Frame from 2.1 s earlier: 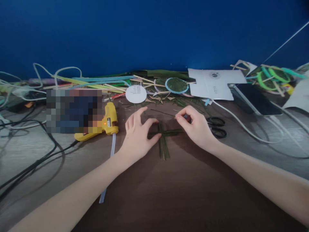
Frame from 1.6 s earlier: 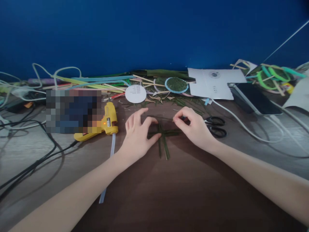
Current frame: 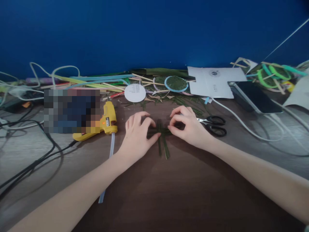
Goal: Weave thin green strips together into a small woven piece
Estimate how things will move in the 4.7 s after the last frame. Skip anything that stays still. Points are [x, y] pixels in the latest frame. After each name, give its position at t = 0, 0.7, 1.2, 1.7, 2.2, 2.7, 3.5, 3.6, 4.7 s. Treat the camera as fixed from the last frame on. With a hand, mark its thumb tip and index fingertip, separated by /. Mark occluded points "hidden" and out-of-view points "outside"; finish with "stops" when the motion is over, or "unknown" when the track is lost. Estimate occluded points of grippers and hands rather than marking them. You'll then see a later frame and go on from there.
left hand: [156, 133]/[153, 128] [156, 134]/[158, 132] [156, 133]/[157, 134] stops
right hand: [170, 127]/[174, 130] [170, 127]/[174, 130] [170, 125]/[174, 128] [164, 133]/[163, 137] [169, 127]/[162, 127] [169, 129]/[163, 128] [171, 129]/[164, 128] [171, 129]/[163, 128] [168, 128]/[162, 123]

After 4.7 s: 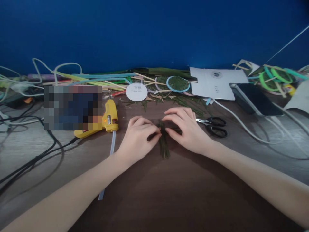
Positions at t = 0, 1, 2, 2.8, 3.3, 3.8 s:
right hand: [169, 128]/[163, 122] [165, 130]/[163, 126] [165, 130]/[161, 126] [168, 131]/[163, 130] [168, 131]/[161, 130] [168, 131]/[162, 134]

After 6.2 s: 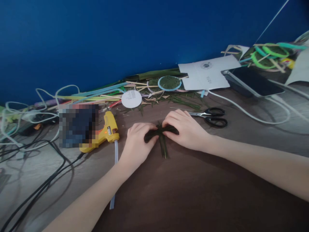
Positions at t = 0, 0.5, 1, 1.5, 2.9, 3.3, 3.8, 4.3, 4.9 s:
left hand: [155, 136]/[157, 130] [156, 135]/[157, 131] [155, 135]/[157, 132] [156, 136]/[156, 130] [151, 139]/[163, 136] [150, 140]/[162, 138] [150, 139]/[162, 136] [149, 138]/[161, 138] [147, 138]/[159, 138]
right hand: [164, 132]/[166, 130] [164, 131]/[164, 130] [164, 132]/[165, 130] [167, 130]/[167, 130] [178, 119]/[170, 120] [187, 104]/[178, 103] [190, 100]/[189, 97] [184, 103]/[187, 102] [191, 93]/[192, 95]

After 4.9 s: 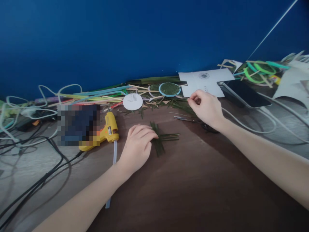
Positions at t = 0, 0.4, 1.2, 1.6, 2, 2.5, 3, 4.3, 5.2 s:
thin green leaf strip: [186, 106] [183, 103] [158, 124] [158, 134] [159, 137] [171, 135] [165, 139] hidden hidden
left hand: [146, 139]/[158, 140] [141, 138]/[152, 133] [149, 130]/[153, 129] [155, 135]/[154, 133] [155, 136]/[153, 133] [144, 132]/[151, 132] [153, 141]/[158, 143] [154, 144]/[162, 138] [155, 144]/[162, 139]
right hand: [190, 100]/[190, 102] [187, 100]/[190, 106] [164, 127]/[167, 134] [157, 144]/[161, 147] [158, 132]/[160, 132] [167, 124]/[171, 128] [163, 130]/[166, 131] [173, 135]/[176, 135] [171, 133]/[172, 133]

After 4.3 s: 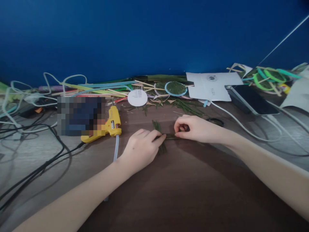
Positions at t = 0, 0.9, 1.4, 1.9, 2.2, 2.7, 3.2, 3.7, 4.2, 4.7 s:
right hand: [176, 134]/[179, 134] [174, 132]/[175, 132] [175, 134]/[171, 130] [173, 131]/[170, 131] [173, 130]/[172, 132] [178, 133]/[172, 133] [176, 131]/[171, 133] [173, 127]/[171, 128] [171, 125]/[168, 125] [174, 125]/[161, 124]

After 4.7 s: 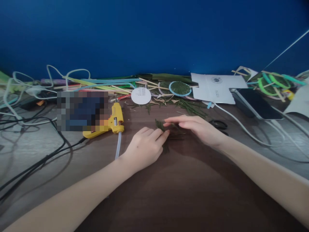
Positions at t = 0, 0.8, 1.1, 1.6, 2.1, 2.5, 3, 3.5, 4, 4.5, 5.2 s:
left hand: [161, 141]/[168, 133] [157, 139]/[167, 134] [155, 138]/[163, 134] [158, 135]/[162, 134] stops
right hand: [179, 124]/[165, 122] [169, 140]/[159, 123] [168, 140]/[162, 117] [172, 138]/[165, 121] [173, 137]/[165, 121] [174, 136]/[166, 122] [175, 134]/[174, 129] [177, 136]/[175, 137] [171, 146]/[172, 140] [171, 137]/[170, 140] [171, 136]/[170, 138]

